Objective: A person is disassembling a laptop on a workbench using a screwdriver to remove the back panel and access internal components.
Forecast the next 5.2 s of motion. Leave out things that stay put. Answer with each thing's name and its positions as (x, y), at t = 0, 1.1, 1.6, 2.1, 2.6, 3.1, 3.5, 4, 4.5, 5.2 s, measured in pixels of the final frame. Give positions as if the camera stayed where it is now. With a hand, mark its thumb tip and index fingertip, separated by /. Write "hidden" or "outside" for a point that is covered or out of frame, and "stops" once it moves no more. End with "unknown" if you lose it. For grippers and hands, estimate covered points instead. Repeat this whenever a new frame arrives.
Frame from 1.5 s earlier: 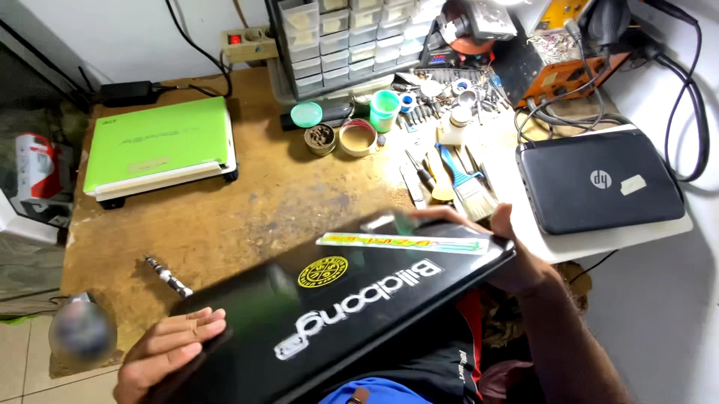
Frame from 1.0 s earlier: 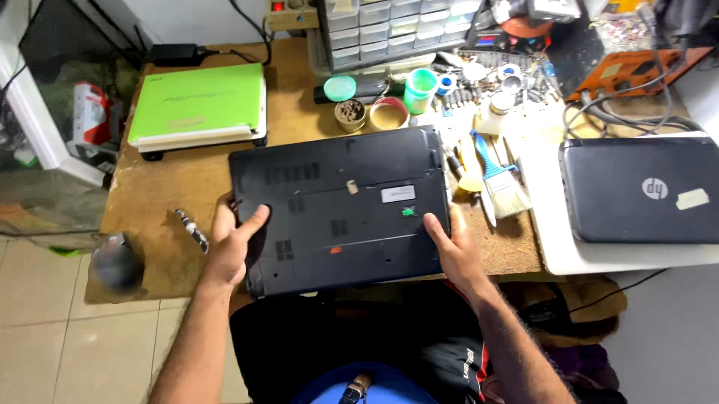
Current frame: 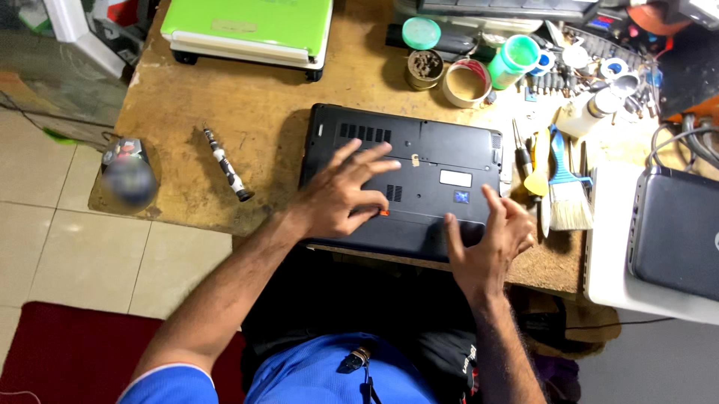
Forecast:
black laptop with stickers: (402, 183) (402, 183) (402, 183) (402, 183) (402, 183) (409, 197) stops
long black laptop battery: (399, 233) (386, 236) (239, 165) (212, 141) (207, 160) stops
black and white screwdriver: (227, 165) (227, 165) (157, 135) (165, 147) (367, 170) (522, 217) (557, 183) (529, 177) (563, 161) (527, 160)
left hand: (377, 213)/(380, 209) (301, 136)/(303, 128) (177, 151)/(172, 125) (185, 162)/(175, 133) (357, 191)/(330, 127) (347, 177)/(342, 145) (424, 163)/(424, 133) (505, 172)/(513, 142) (483, 177)/(513, 166) (467, 175)/(506, 156)
right hand: (451, 217)/(487, 186) (389, 253)/(393, 214) (234, 179)/(225, 143) (214, 165)/(199, 130) (379, 155)/(371, 140) (530, 220)/(521, 192) (559, 196)/(562, 185) (551, 195)/(540, 187) (560, 159)/(566, 159) (525, 158)/(535, 163)

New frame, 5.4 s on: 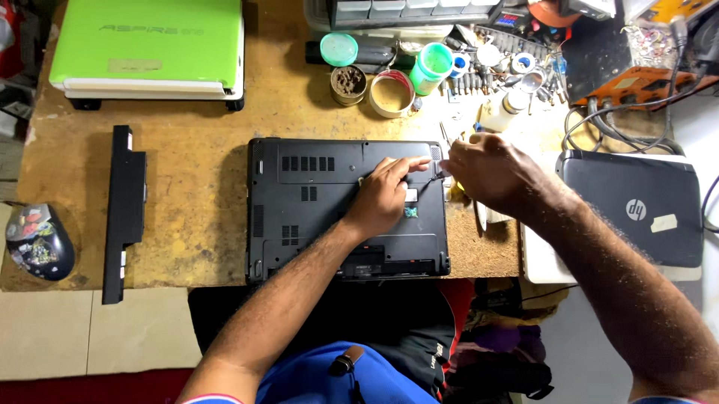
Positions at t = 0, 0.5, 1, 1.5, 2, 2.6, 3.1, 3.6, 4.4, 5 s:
black and white screwdriver: (442, 174) (445, 170) (448, 171) (455, 170) (453, 176) (459, 162) (382, 169) (366, 174) stops
left hand: (400, 188)/(428, 163) (407, 186)/(424, 164) (409, 186)/(426, 164) (414, 182)/(422, 166) (428, 188)/(431, 179) (433, 181)/(431, 177) (344, 173)/(336, 178) (343, 177)/(345, 182) (345, 183)/(336, 192) (338, 173)/(342, 180)
right hand: (445, 173)/(450, 171) (449, 164)/(443, 156) (455, 171)/(440, 146) (460, 178)/(449, 156) (467, 170)/(451, 159) (468, 159)/(469, 156) (390, 159)/(389, 160) (369, 173)/(371, 169) (366, 183)/(358, 161) (375, 170)/(360, 161)

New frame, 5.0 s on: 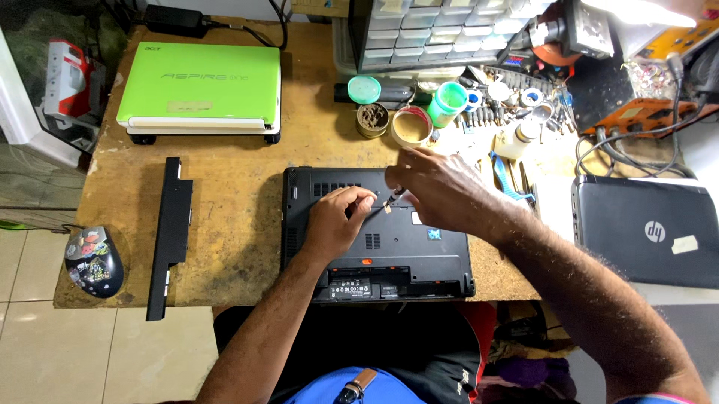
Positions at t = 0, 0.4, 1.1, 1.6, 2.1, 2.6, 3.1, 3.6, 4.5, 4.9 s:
black and white screwdriver: (394, 196) (394, 195) (396, 195) (398, 191) (390, 173) (345, 196) (328, 196) (330, 195) (340, 197) (342, 196)
left hand: (371, 195)/(373, 202) (378, 207)/(375, 208) (381, 209)/(383, 203) (384, 209)/(385, 203) (327, 174)/(334, 182) (297, 187)/(305, 176) (336, 196)/(342, 195) (354, 194)/(335, 176) (337, 212)/(338, 205) (340, 208)/(341, 200)
right hand: (406, 191)/(392, 183) (398, 197)/(389, 182) (406, 193)/(389, 179) (404, 197)/(395, 183) (394, 173)/(388, 163) (352, 194)/(352, 191) (330, 192)/(337, 178) (348, 202)/(331, 182) (346, 193)/(343, 187) (348, 196)/(341, 189)

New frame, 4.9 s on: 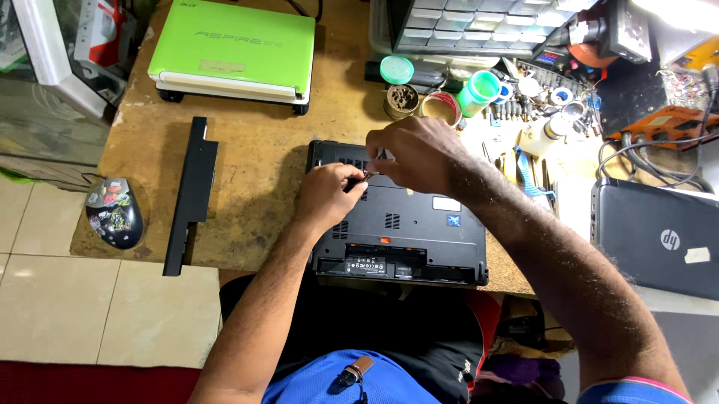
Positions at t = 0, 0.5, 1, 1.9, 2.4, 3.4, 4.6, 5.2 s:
black and white screwdriver: (373, 168) (435, 137) (438, 149) (441, 141) (423, 140) (429, 142) stops
left hand: (364, 185)/(365, 177) (367, 178)/(370, 175) (393, 173)/(394, 173) (405, 98)/(404, 117) (396, 130)/(408, 124) (397, 140)/(412, 124) (401, 148)/(411, 147) (398, 150)/(411, 149)
right hand: (379, 169)/(373, 161) (435, 135)/(437, 132) (440, 145)/(439, 142) (441, 136)/(442, 138) (426, 140)/(425, 138) (432, 132)/(428, 129) (438, 131)/(431, 122) (432, 139)/(432, 129)

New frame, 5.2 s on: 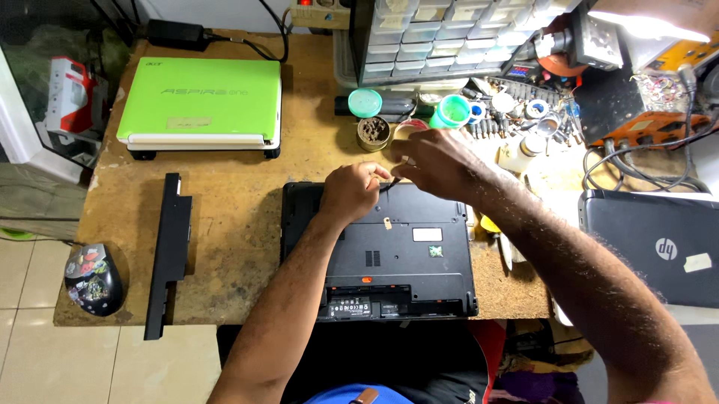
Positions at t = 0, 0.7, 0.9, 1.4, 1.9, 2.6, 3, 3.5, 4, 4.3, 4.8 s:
black and white screwdriver: (399, 175) (439, 141) (421, 163) (384, 217) (380, 187) (263, 257) (372, 199) (396, 210) (391, 212) (390, 203) (240, 191)
laptop back access panel: (385, 204) (385, 204) (385, 204) (372, 206) (353, 177) (223, 261) (208, 256) stops
left hand: (373, 184)/(386, 181) (376, 178)/(373, 184) (316, 186)/(321, 196) (236, 220)/(255, 234) (231, 228)/(237, 222) (208, 236)/(211, 242) (205, 230)/(203, 230) (204, 226)/(222, 211) (198, 229)/(208, 205) (190, 229)/(195, 205) (216, 231)/(219, 210)
right hand: (398, 176)/(398, 166) (438, 124)/(436, 117) (411, 174)/(408, 161) (404, 231)/(370, 193) (392, 190)/(378, 176) (258, 276)/(256, 243) (360, 213)/(362, 201) (396, 217)/(391, 204) (404, 217)/(395, 204) (398, 209)/(390, 197) (248, 204)/(240, 190)

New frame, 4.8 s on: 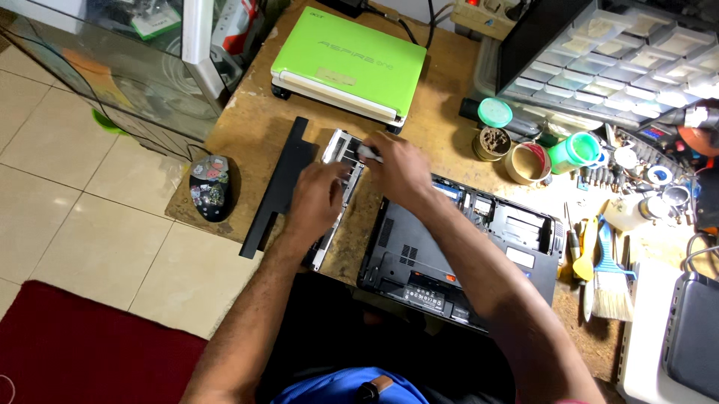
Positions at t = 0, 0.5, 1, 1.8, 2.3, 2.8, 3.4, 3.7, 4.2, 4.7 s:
black and white screwdriver: (365, 153) (363, 140) (442, 138) (430, 135) (428, 142) (407, 165) (417, 150) stops
left hand: (337, 180)/(347, 163) (337, 177)/(351, 165) (400, 181)/(402, 155) (393, 188)/(399, 158) (392, 189)/(400, 160) (390, 189)/(398, 160) (392, 189)/(400, 159) (389, 190)/(392, 157) (389, 191)/(393, 157) (396, 178)/(394, 158)
right hand: (367, 166)/(365, 151) (361, 149)/(358, 133) (433, 143)/(447, 123) (422, 141)/(433, 122) (422, 151)/(424, 132) (409, 148)/(409, 142) (423, 157)/(411, 142) (417, 155)/(414, 140) stops

